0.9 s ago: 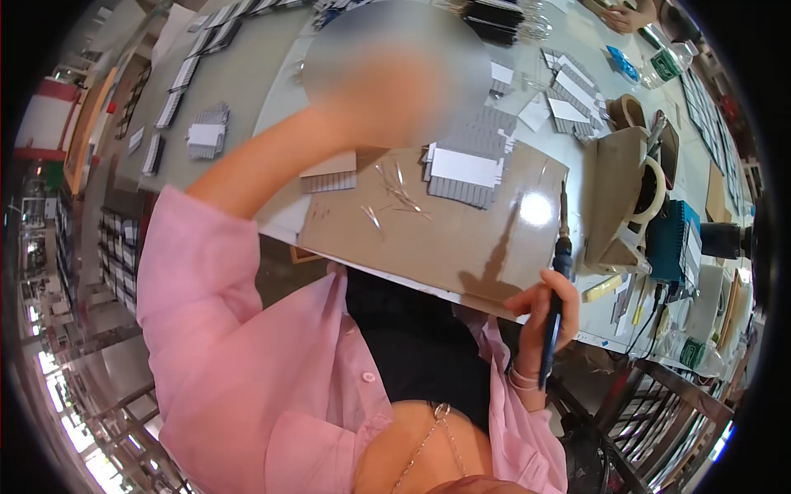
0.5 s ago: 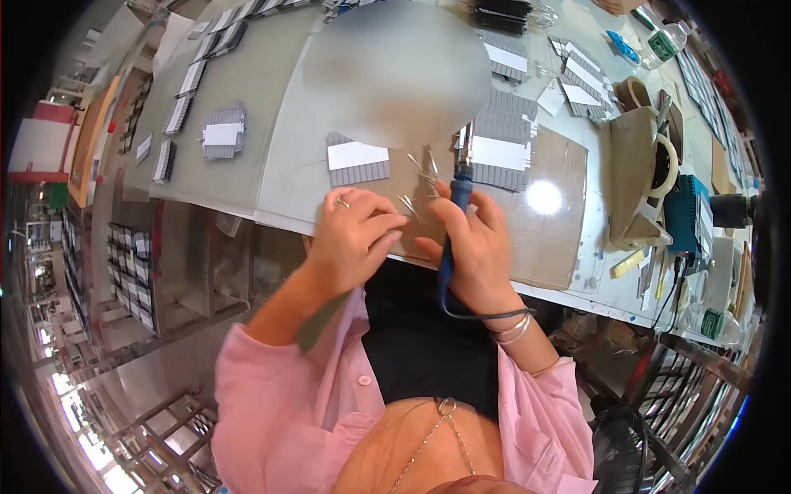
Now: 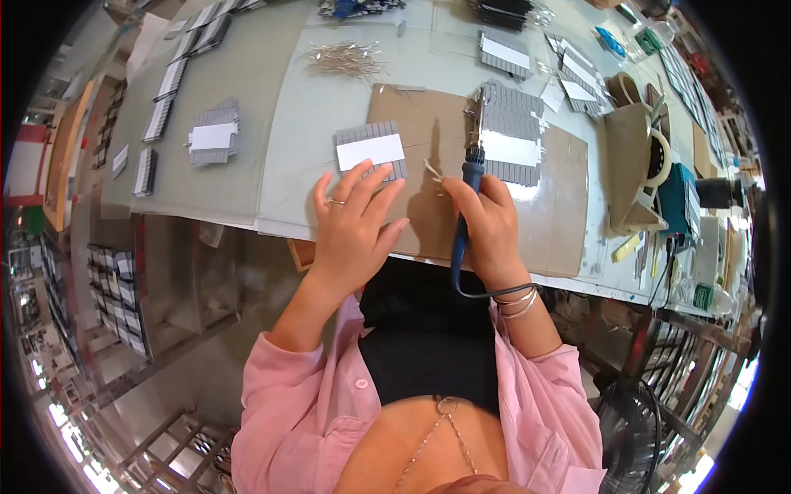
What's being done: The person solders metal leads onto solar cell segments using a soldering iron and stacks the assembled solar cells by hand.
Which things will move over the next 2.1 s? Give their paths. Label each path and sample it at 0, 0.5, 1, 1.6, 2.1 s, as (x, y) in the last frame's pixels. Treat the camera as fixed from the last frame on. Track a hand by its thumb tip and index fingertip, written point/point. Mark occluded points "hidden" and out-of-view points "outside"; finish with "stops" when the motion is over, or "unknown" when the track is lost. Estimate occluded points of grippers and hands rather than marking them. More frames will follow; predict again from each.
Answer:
blue-handled soldering iron: (471, 179) (502, 216) (583, 233) (596, 222) (591, 224)
small gray solar cell stack with white band: (370, 152) (370, 155) (372, 159) (439, 82) (507, 50)
small bunch of thin metal leads: (436, 177) (463, 210) (535, 213) (546, 213) (546, 213)
left hand: (397, 220)/(398, 184) (391, 228)/(385, 184) (378, 192)/(372, 129) (444, 114)/(439, 36) (512, 63)/(518, 18)
right hand: (457, 208)/(451, 185) (486, 246)/(480, 224) (559, 237)/(563, 223) (574, 224)/(581, 214) (569, 227)/(574, 216)

